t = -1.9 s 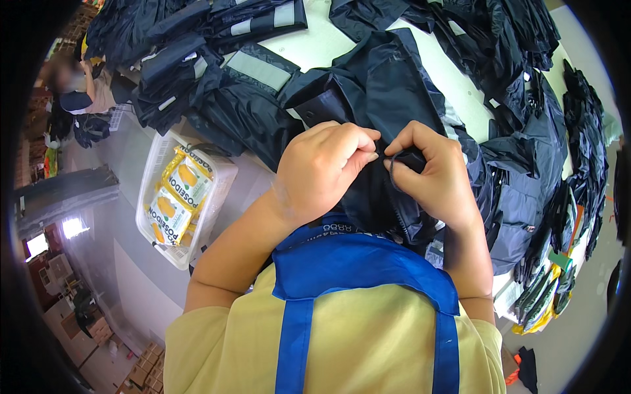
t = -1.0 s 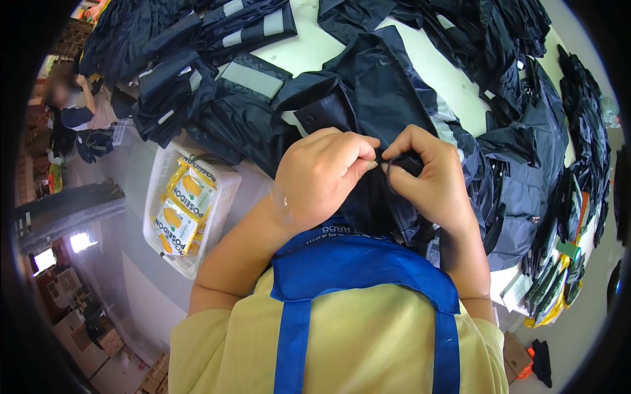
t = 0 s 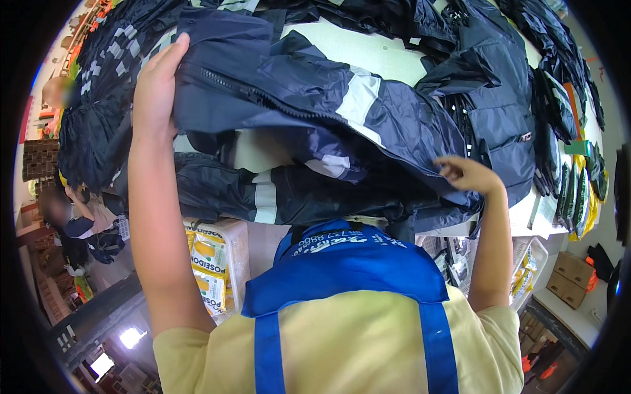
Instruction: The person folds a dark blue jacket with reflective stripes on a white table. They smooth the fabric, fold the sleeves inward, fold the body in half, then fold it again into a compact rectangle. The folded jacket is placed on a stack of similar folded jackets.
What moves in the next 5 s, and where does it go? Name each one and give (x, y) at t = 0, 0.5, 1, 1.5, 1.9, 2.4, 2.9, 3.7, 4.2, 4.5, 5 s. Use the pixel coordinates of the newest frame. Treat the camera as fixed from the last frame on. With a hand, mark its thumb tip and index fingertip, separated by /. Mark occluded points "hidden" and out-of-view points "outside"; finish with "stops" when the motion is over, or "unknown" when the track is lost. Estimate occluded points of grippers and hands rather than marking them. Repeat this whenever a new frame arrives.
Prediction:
dark blue jacket with reflective stripes: (325, 113) (338, 119) (308, 123) (303, 163) (333, 159) (341, 148) (336, 135) (333, 139) (333, 136) (364, 167) (352, 171)
left hand: (184, 36)/(203, 40) outside (245, 37)/(248, 37) (251, 43)/(256, 43) (242, 9)/(249, 17) (203, 31)/(199, 35) (373, 166)/(375, 159) (367, 171)/(365, 162) (369, 171)/(364, 162) (323, 141)/(322, 136) (248, 136)/(250, 131)
right hand: (447, 189)/(436, 164) (415, 196)/(431, 189) (409, 263)/(406, 256) (275, 94)/(283, 103) (342, 144)/(347, 145) (449, 232)/(450, 240) (421, 208)/(425, 207) (424, 210)/(430, 210) (423, 210)/(429, 210) (468, 215)/(473, 216) (356, 153)/(358, 147)

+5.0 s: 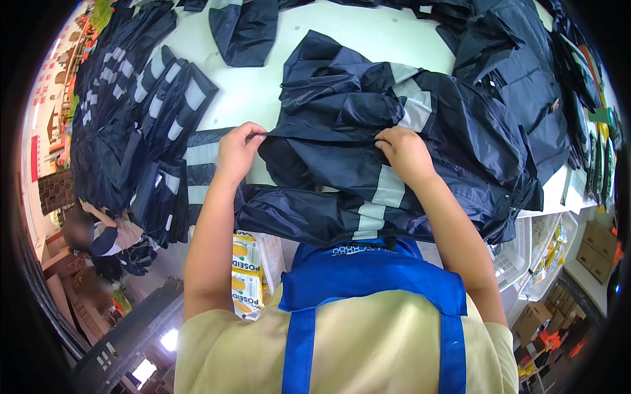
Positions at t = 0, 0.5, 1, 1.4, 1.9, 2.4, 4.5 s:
dark blue jacket with reflective stripes: (380, 163) (367, 148) (368, 138) (367, 143) (365, 142) (391, 152) (343, 212)
left hand: (261, 138)/(262, 132) (288, 102)/(292, 101) (309, 85)/(313, 85) (302, 91)/(307, 90) (291, 109)/(290, 98) (311, 116)/(300, 94) (79, 104)/(82, 92)
right hand: (382, 142)/(383, 135) (378, 148)/(383, 146) (376, 145)/(386, 145) (375, 148)/(387, 147) (378, 147)/(385, 146) (495, 103)/(500, 104) (541, 232)/(526, 213)

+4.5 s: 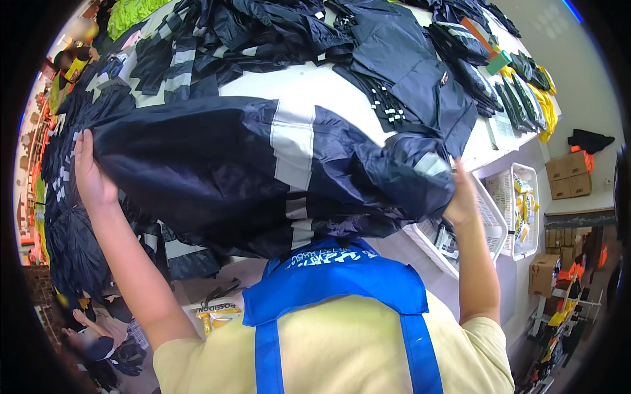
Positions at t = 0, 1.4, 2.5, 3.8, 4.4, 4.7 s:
dark blue jacket with reflective stripes: (281, 172) outside (297, 122) (307, 132) (315, 132) (306, 111)
right hand: (463, 157)/(442, 154) (539, 1)/outside (453, 189)/(452, 191) (408, 90)/(422, 82) (369, 35)/(375, 40) (397, 24)/(397, 23)

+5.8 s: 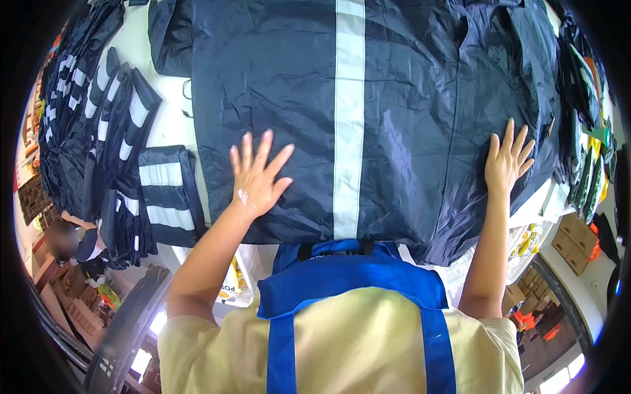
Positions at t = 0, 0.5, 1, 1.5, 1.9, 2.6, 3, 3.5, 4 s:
dark blue jacket with reflective stripes: (353, 113) (363, 144) (370, 135) (370, 136) (356, 134) (357, 132) (353, 153) (348, 140) (346, 134)
left hand: (286, 171)/(283, 138) (304, 200)/(308, 169) (390, 243)/(423, 227) (373, 255)/(386, 236) (310, 92)/(303, 63) (217, 190)/(220, 182) (232, 217)/(237, 209) (221, 219)/(232, 213) (202, 184)/(205, 179)
right hand: (494, 133)/(513, 117) (495, 251)/(498, 244) (447, 274)/(459, 260) (482, 222)/(490, 204) (491, 186)/(491, 183) (415, 232)/(421, 211) (426, 207)/(434, 190) (393, 219)/(411, 196) (396, 205)/(415, 180)

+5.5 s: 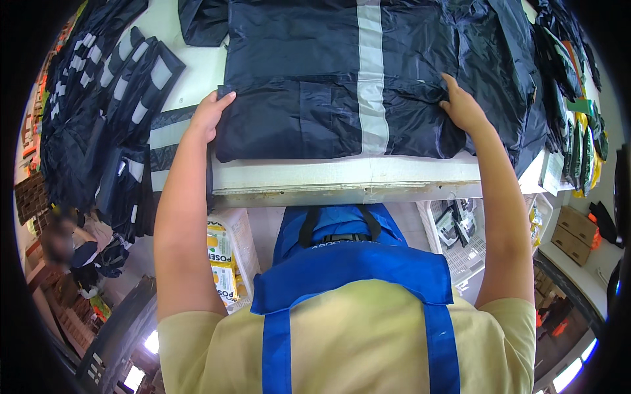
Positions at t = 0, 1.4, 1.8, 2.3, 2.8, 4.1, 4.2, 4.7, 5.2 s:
dark blue jacket with reflective stripes: (360, 69) (367, 103) (374, 103) (374, 87) (388, 74) (345, 53) (350, 58) (360, 83) (348, 86)
left hand: (232, 94)/(234, 94) (291, 142)/(287, 113) (405, 72)/(412, 45) (433, 78)/(442, 52) (422, 81)/(423, 62) (326, 30)/outside (312, 26)/outside (236, 61)/(223, 59) (236, 57)/(233, 54)
right hand: (444, 102)/(444, 83) (423, 146)/(423, 118) (473, 25)/(483, 16) outside (390, 71)/(373, 38) (381, 27)/(377, 21) (385, 26)/(379, 18) (427, 31)/(426, 18) (423, 26)/(429, 30)

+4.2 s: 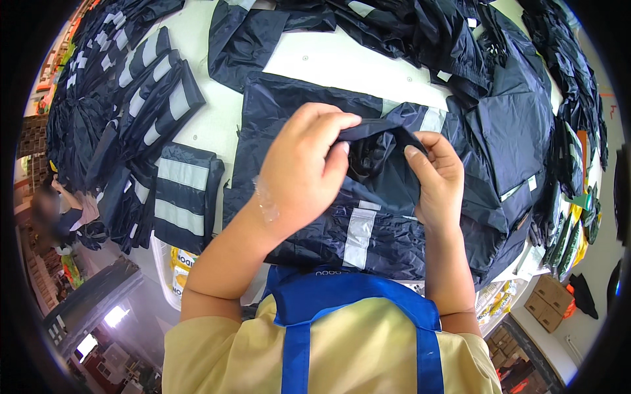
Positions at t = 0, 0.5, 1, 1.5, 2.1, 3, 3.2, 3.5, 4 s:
dark blue jacket with reflective stripes: (363, 187) (368, 176) (357, 172) (361, 174) (358, 182) (361, 179) (367, 168) (366, 169) (351, 220)
left hand: (336, 144)/(349, 113) (254, 123)/(242, 113) (255, 115)/(253, 109) (271, 80)/(264, 75) (254, 83)/(259, 74) (299, 129)/(289, 95) (311, 99)/(313, 78) (283, 80)/(294, 63) (239, 228)/(237, 225)
right hand: (408, 150)/(405, 136) (449, 123)/(453, 109) (448, 113)/(452, 118) (444, 115)/(450, 118) (461, 152)/(469, 144) (426, 155)/(439, 128) (432, 135)/(439, 114) (448, 128)/(453, 105) (432, 276)/(430, 271)

